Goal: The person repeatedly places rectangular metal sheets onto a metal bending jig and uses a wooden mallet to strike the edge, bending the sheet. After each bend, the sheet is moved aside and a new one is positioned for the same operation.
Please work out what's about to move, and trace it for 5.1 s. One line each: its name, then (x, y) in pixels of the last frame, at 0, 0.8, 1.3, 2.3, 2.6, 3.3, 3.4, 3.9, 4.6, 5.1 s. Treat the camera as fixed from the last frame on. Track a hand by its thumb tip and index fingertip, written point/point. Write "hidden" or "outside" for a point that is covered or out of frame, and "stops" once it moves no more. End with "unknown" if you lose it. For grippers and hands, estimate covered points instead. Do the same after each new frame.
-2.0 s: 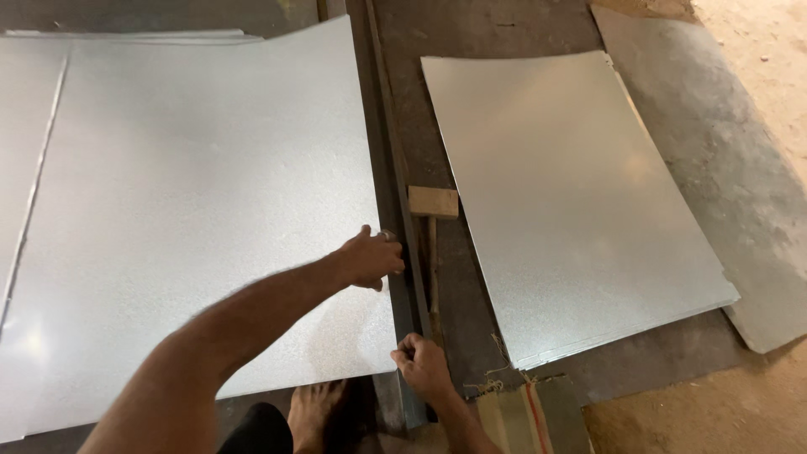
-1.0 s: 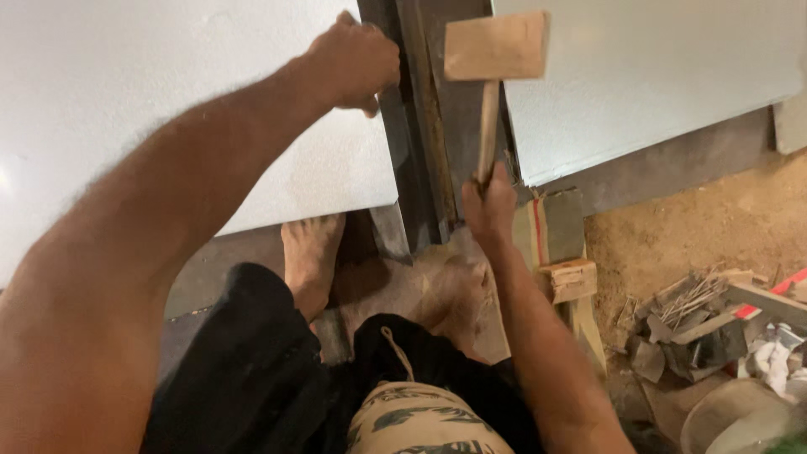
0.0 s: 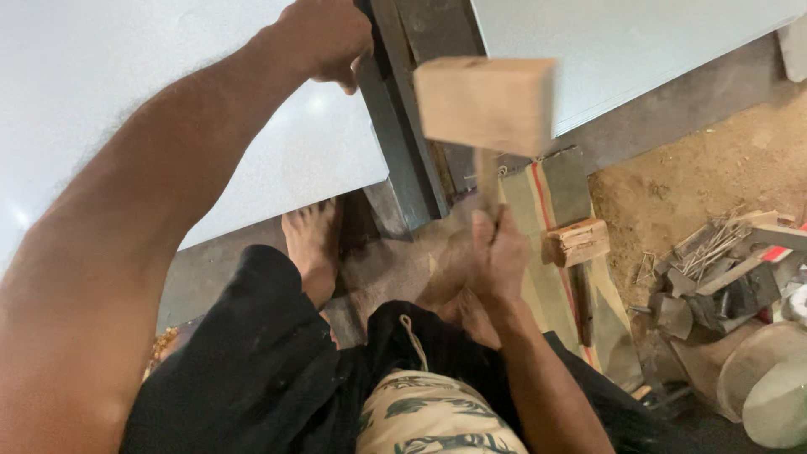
wooden mallet: (485, 136) (586, 157) (743, 119) outside outside hidden outside outside outside outside
silver metal sheet: (145, 82) (134, 67) (111, 70) (48, 6) outside outside outside outside stops
left hand: (348, 88)/(354, 66) (345, 92)/(352, 69) (357, 116)/(359, 99) outside outside outside outside outside outside outside
right hand: (479, 220)/(480, 225) (517, 211)/(491, 230) (557, 132)/(534, 146) outside/(393, 18) outside outside outside outside outside outside

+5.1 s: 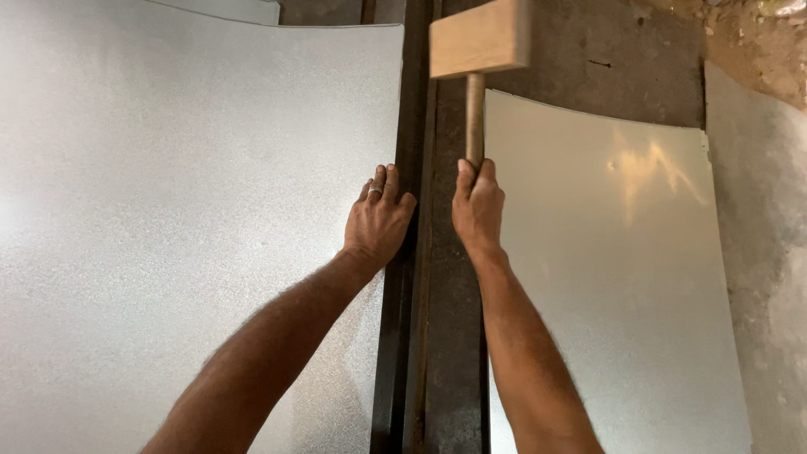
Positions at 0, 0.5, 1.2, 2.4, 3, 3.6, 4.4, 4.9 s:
wooden mallet: (477, 68) (441, 79) (493, 70) (494, 75) (495, 108) (458, 185) (487, 209) (466, 186)
silver metal sheet: (189, 227) (186, 224) (183, 216) (193, 291) (204, 307) (218, 317) (208, 309) (198, 306)
left hand: (397, 210)/(399, 202) (393, 207)/(394, 205) (393, 210)/(395, 207) (380, 266)/(372, 234) (380, 254)/(374, 225) (377, 253)/(374, 220) (375, 260)/(369, 223) (374, 262)/(370, 225)
right hand: (461, 168)/(462, 178) (436, 149)/(433, 167) (468, 120)/(448, 140) (467, 166)/(463, 173) (455, 198)/(451, 203) (443, 263)/(452, 250) (456, 256)/(433, 274) (446, 246)/(431, 267)

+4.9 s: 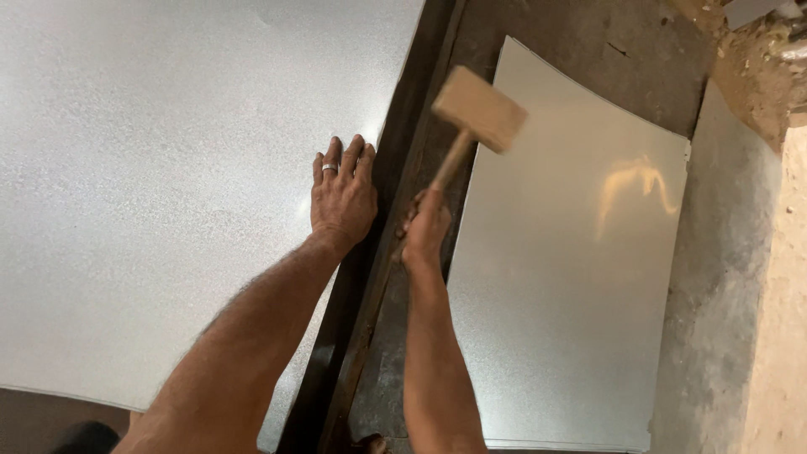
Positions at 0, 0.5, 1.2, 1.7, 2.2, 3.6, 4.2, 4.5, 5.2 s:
wooden mallet: (470, 127) (436, 112) (455, 91) (460, 81) (528, 80) (436, 236) (437, 174) (445, 197) (414, 294)
silver metal sheet: (177, 177) (171, 171) (163, 162) (156, 157) (148, 143) (157, 130) (134, 136) (144, 139) (167, 158)
left hand: (363, 183)/(367, 145) (362, 184)/(366, 147) (366, 185)/(367, 148) (365, 187)/(367, 149) (365, 188)/(367, 150) (383, 190)/(378, 147) (338, 260)/(370, 173) (339, 259)/(369, 172) (331, 257)/(362, 171)
right hand: (437, 183)/(417, 202) (420, 165)/(402, 187) (439, 146)/(419, 168) (437, 128)/(421, 152) (477, 111)/(455, 129) (412, 293)/(408, 297) (416, 243)/(423, 253) (416, 265)/(421, 275) (388, 344)/(391, 351)

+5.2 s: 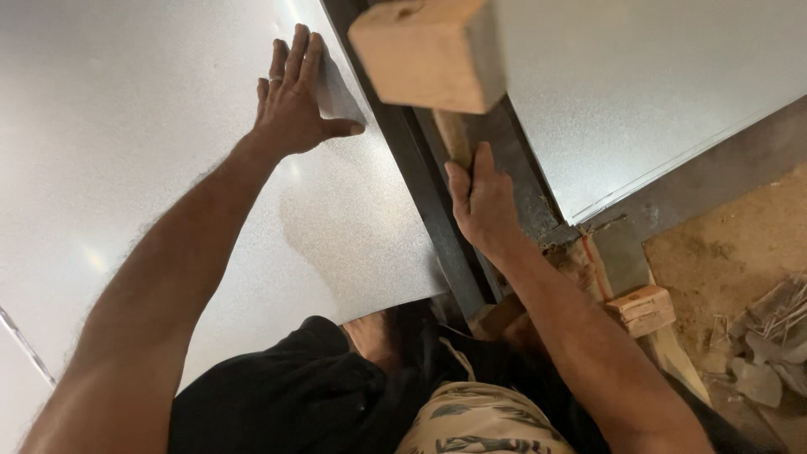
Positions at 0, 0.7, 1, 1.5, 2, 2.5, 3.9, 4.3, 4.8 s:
wooden mallet: (441, 98) (448, 169) (463, 205) (500, 273) (477, 135) outside outside (374, 3) (490, 25)
silver metal sheet: (177, 164) (188, 157) (196, 159) (207, 162) (147, 137) (132, 136) (139, 134) (137, 128) (145, 139)
left hand: (360, 138)/(314, 36) (350, 139)/(313, 37) (350, 139)/(311, 38) (353, 138)/(314, 37) (323, 44)/outside (302, 40)/outside (300, 30)/outside (299, 28)/outside (310, 51)/outside
right hand: (452, 160)/(462, 165) (473, 230)/(491, 233) (489, 260)/(507, 258) (517, 302)/(522, 293) (492, 194)/(498, 207) (411, 62)/(411, 80) (472, 58)/(453, 86) (396, 72)/(397, 99) (465, 102)/(451, 131)

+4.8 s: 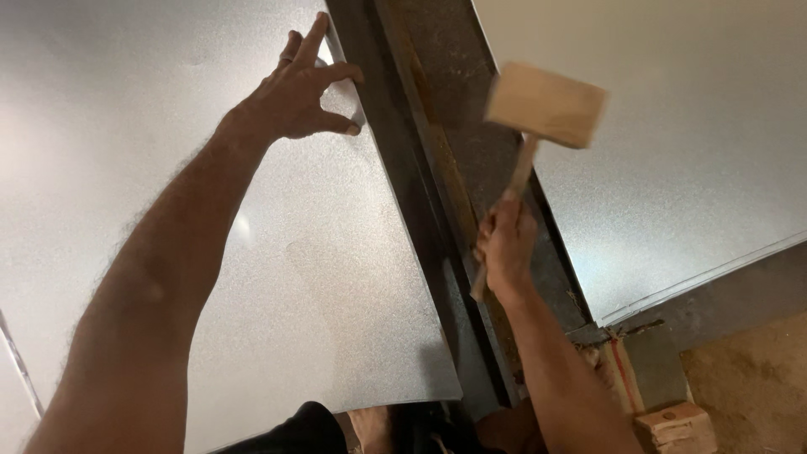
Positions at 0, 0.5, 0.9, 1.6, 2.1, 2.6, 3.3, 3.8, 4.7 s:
wooden mallet: (536, 129) (445, 125) (468, 178) (489, 136) (602, 200) (532, 158) (517, 205) (666, 316) (662, 261)
silver metal sheet: (189, 208) (189, 203) (197, 214) (198, 218) (197, 239) (187, 222) (195, 227) (207, 248) (202, 258)
left hand: (355, 134)/(360, 75) (355, 134)/(361, 73) (365, 170)/(369, 115) (363, 188)/(370, 133) (376, 194)/(377, 135) (376, 204)/(380, 144) (383, 220)/(383, 162) (392, 247)/(395, 191) (398, 276)/(400, 221)
right hand: (504, 197)/(486, 223) (451, 190)/(447, 209) (473, 238)/(472, 253) (486, 218)/(483, 236) (533, 253)/(512, 272) (508, 227)/(499, 249) (491, 261)/(486, 271) (546, 336)/(535, 324) (565, 320)/(547, 336)

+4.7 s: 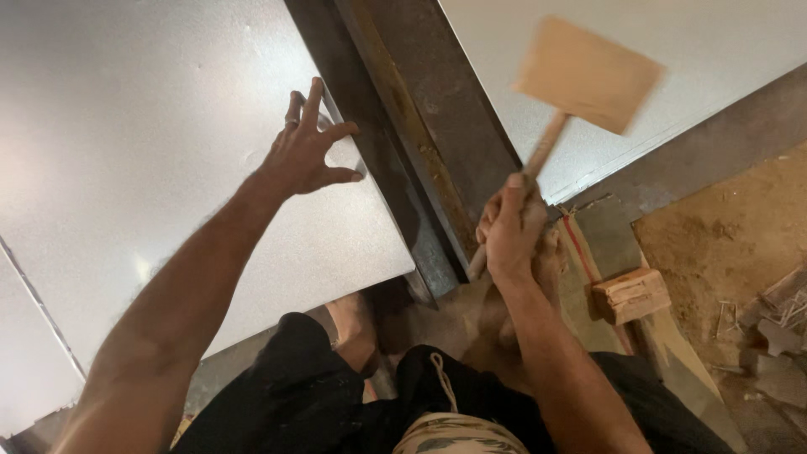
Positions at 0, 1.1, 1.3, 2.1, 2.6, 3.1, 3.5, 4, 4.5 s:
wooden mallet: (570, 105) (586, 181) (480, 191) (513, 212) (513, 204) (513, 204) (513, 204) hidden hidden
silver metal sheet: (170, 170) (189, 185) (193, 180) (194, 170) (201, 135) outside outside (60, 360) outside
left hand: (356, 181)/(352, 131) (370, 206)/(366, 156) (369, 205)/(365, 156) (366, 200)/(367, 152) (378, 201)/(360, 138) (146, 228)/(150, 197) outside outside outside
right hand: (503, 188)/(491, 209) (517, 231)/(503, 253) (483, 253)/(490, 259) (505, 269)/(520, 260) (395, 250)/(412, 240) (258, 350)/(283, 357) (298, 256)/(308, 269) (242, 261)/(253, 264) (92, 329)/(110, 299)

